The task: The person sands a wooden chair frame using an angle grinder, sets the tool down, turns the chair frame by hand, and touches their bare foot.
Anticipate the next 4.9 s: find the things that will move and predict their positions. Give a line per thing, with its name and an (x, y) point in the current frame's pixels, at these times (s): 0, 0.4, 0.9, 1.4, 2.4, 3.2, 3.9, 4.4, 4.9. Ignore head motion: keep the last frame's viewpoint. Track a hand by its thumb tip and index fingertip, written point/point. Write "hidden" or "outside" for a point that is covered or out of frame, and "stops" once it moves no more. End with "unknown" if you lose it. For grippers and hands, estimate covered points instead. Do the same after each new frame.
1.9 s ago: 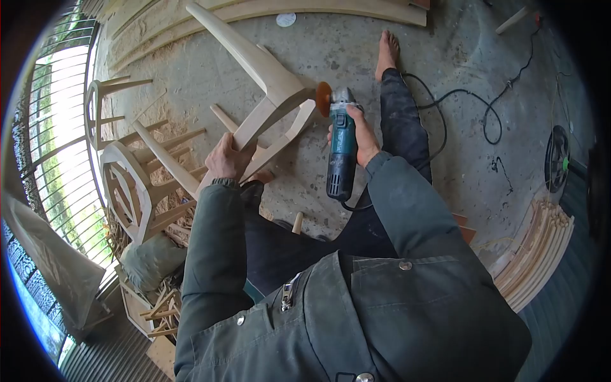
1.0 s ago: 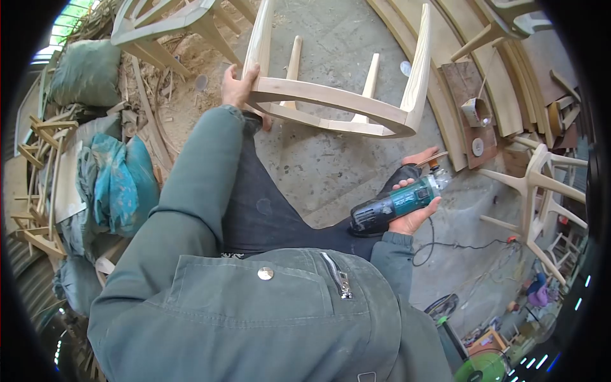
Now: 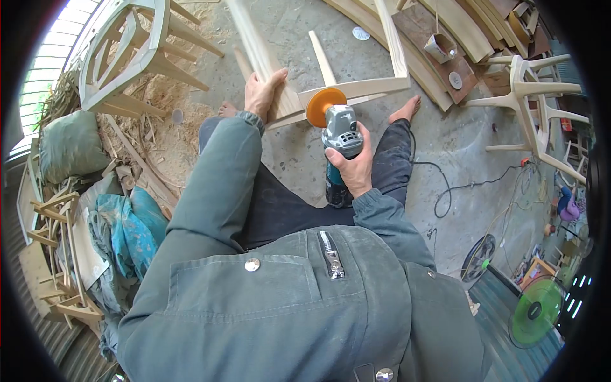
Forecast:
pale wooden chair frame: (325, 88) (323, 92) (317, 97) (326, 92) (329, 92) (326, 91) (332, 91) (339, 91) (352, 77)
teal angle grinder with orange disc: (339, 148) (321, 141) (361, 139) (352, 130) (397, 122) (410, 121) (388, 125) (386, 132) (404, 154)
left hand: (286, 72)/(275, 72) (272, 70)/(269, 75) (267, 72)/(262, 76) (263, 74)/(259, 78) (258, 75)/(254, 80) (253, 77)/(250, 82) (269, 71)/(263, 75) (291, 65)/(281, 70) (350, 45)/(333, 47)
right hand: (329, 150)/(353, 122) (308, 164)/(331, 125) (358, 130)/(373, 114) (339, 142)/(357, 113) (402, 112)/(403, 105) (424, 103)/(411, 102) (384, 122)/(393, 107) (395, 127)/(393, 112) (429, 144)/(404, 139)

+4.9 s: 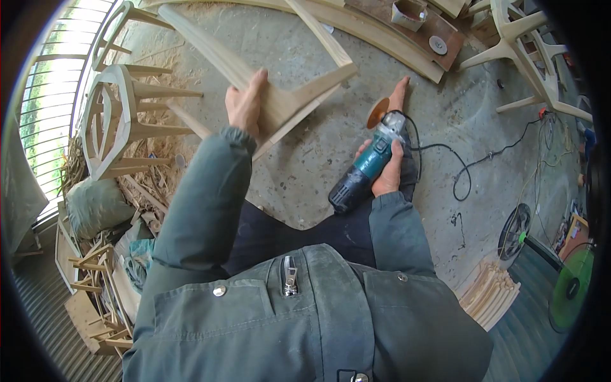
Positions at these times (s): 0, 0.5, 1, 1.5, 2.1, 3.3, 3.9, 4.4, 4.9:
pale wooden chair frame: (282, 100) (289, 77) (283, 78) (281, 74) (287, 69) (288, 67) (284, 83) (281, 88) (288, 92)
teal angle grinder with orange disc: (372, 160) (368, 161) (355, 156) (287, 119) (361, 68) (383, 74) (264, 139) (367, 81) (366, 140)
left hand: (260, 71)/(254, 76) (273, 125)/(259, 105) (264, 119)/(252, 110) (260, 127)/(254, 107) (260, 126)/(254, 110) (230, 110)/(213, 101) (221, 120)/(234, 117) (218, 117)/(233, 115) (229, 106)/(236, 108)
right hand: (399, 140)/(370, 142) (391, 139)/(370, 139) (367, 139)/(357, 135) (280, 144)/(294, 100) (356, 54)/(358, 45) (395, 42)/(372, 57) (266, 163)/(270, 120) (365, 52)/(364, 55) (374, 119)/(368, 117)

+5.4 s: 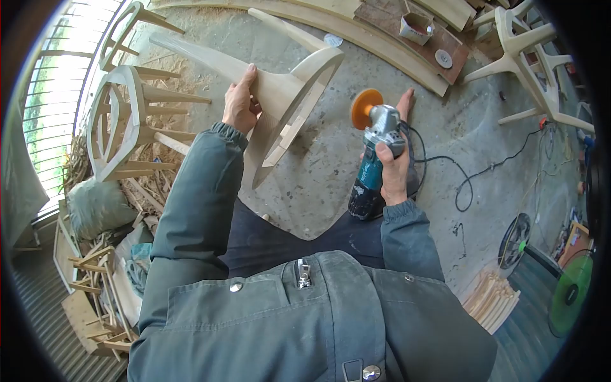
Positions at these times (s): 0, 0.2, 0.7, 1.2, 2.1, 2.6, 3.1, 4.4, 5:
pale wooden chair frame: (279, 100) (275, 102) (270, 102) (269, 106) (275, 102) (320, 85) (306, 75) (272, 92) (273, 92)
teal angle grinder with orange disc: (374, 158) (354, 145) (332, 117) (359, 100) (360, 119) (378, 150) (382, 148) (285, 120) (359, 83)
left hand: (252, 68)/(254, 76) (253, 69)/(255, 77) (249, 73)/(254, 77) (243, 86)/(250, 85) (253, 72)/(258, 77) (305, 137)/(298, 104) (268, 89)/(251, 95) (219, 92)/(212, 97) (219, 92)/(215, 96)
right hand: (377, 147)/(382, 126) (342, 149)/(362, 118) (327, 136)/(335, 100) (362, 70)/(349, 77) (362, 96)/(351, 96) (401, 126)/(373, 133) (404, 127)/(378, 134) (285, 142)/(290, 102) (365, 59)/(357, 64)

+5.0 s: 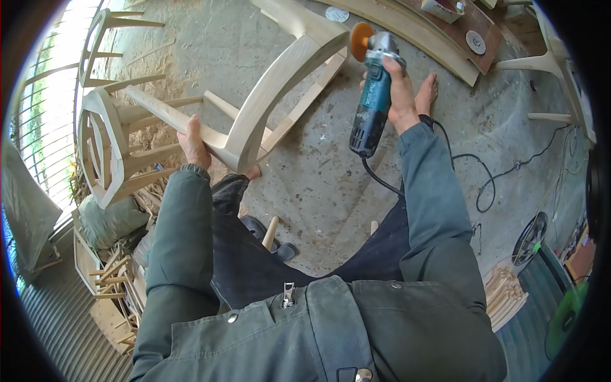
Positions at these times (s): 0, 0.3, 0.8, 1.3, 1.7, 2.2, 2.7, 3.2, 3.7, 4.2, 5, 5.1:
pale wooden chair frame: (263, 100) (261, 95) (271, 91) (262, 110) (265, 105) (248, 122) (272, 112) (284, 117) (308, 156) (282, 215) (223, 189) (219, 202)
teal angle grinder with orange disc: (375, 93) (311, 131) (372, 91) (254, 193) (363, 106) (407, 218) (403, 214) (410, 217) (443, 232) (453, 264) (423, 255) (418, 259)
left hand: (194, 116)/(192, 118) (193, 116)/(191, 118) (193, 116)/(191, 116) (192, 116)/(191, 115) (188, 118)/(191, 115) (172, 88)/(186, 87) (246, 28)/(247, 34) (288, 148)/(264, 122) (298, 93)/(266, 67) (222, 140)/(224, 126) (154, 191)/(122, 169) (158, 219)/(124, 203)
right hand: (384, 60)/(372, 62) (304, 165)/(312, 105) (381, 58)/(360, 66) (265, 212)/(251, 175) (373, 66)/(352, 75) (445, 200)/(408, 193) (441, 194)/(402, 187) (449, 201)/(410, 190) (483, 225)/(448, 209) (496, 266)/(465, 242) (470, 251)/(433, 227) (466, 254)/(427, 231)

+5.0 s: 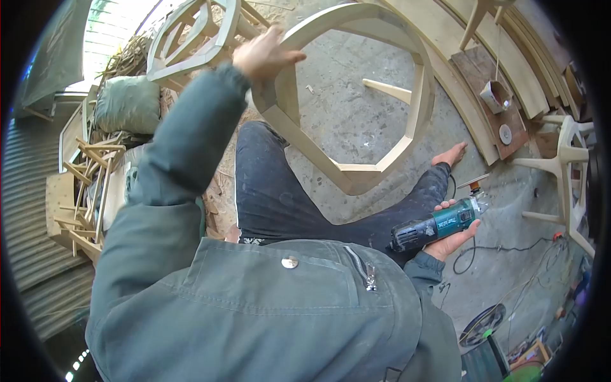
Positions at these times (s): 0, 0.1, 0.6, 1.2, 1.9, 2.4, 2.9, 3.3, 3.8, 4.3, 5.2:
pale wooden chair frame: (346, 97) (345, 99) (312, 87) (285, 100) (270, 93) (268, 88) (269, 81) (290, 76) (300, 62) (310, 67) (322, 62)
teal angle grinder with orange disc: (444, 222) (441, 222) (429, 235) (368, 237) (220, 87) (224, 65) (287, 20) (259, 23) (400, 19) outside (434, 62)
left hand: (304, 59)/(277, 33) (290, 76)/(254, 52) (265, 82)/(243, 85) (257, 104)/(245, 99) (264, 97)/(251, 95) (262, 96)/(250, 94) (263, 93)/(251, 92) (275, 96)/(259, 92) (273, 97)/(255, 91) (273, 95)/(255, 89) (268, 93)/(256, 90)
right hand: (480, 222)/(456, 201) (478, 219)/(453, 199) (468, 233)/(435, 212) (388, 223)/(384, 201) (222, 116)/(217, 58) (213, 84)/(224, 42) outside (219, 20)/(261, 1) outside/(390, 1) outside (424, 29)/(425, 40)

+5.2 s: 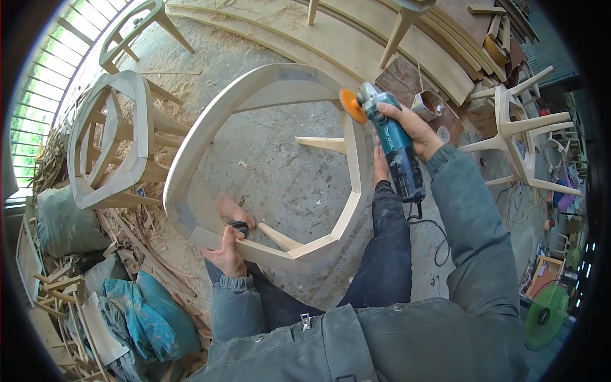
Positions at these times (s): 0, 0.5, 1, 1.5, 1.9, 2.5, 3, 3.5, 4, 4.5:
pale wooden chair frame: (269, 167) (258, 182) (260, 165) (277, 162) (290, 166) (288, 168) (285, 180) (286, 171) (271, 172) (265, 175)
teal angle grinder with orange disc: (391, 138) (273, 91) (358, 60) (402, 148) (385, 121) (397, 207) (481, 239) (486, 242) (414, 244) (400, 242)
left hand: (228, 226)/(211, 222) (231, 226)/(209, 218) (228, 226)/(212, 222) (226, 230)/(220, 228) (232, 226)/(233, 228) (220, 227)/(218, 225) (213, 224)/(205, 220) (208, 220)/(206, 217) (208, 227)/(210, 223) (208, 227)/(207, 221)
right hand: (380, 104)/(374, 109) (214, 113)/(237, 68) (317, 48)/(335, 59) (395, 121)/(386, 133) (371, 91)/(367, 84) (403, 183)/(389, 191) (497, 246)/(486, 222) (480, 259)/(492, 247) (408, 249)/(416, 246) (392, 248)/(405, 242)

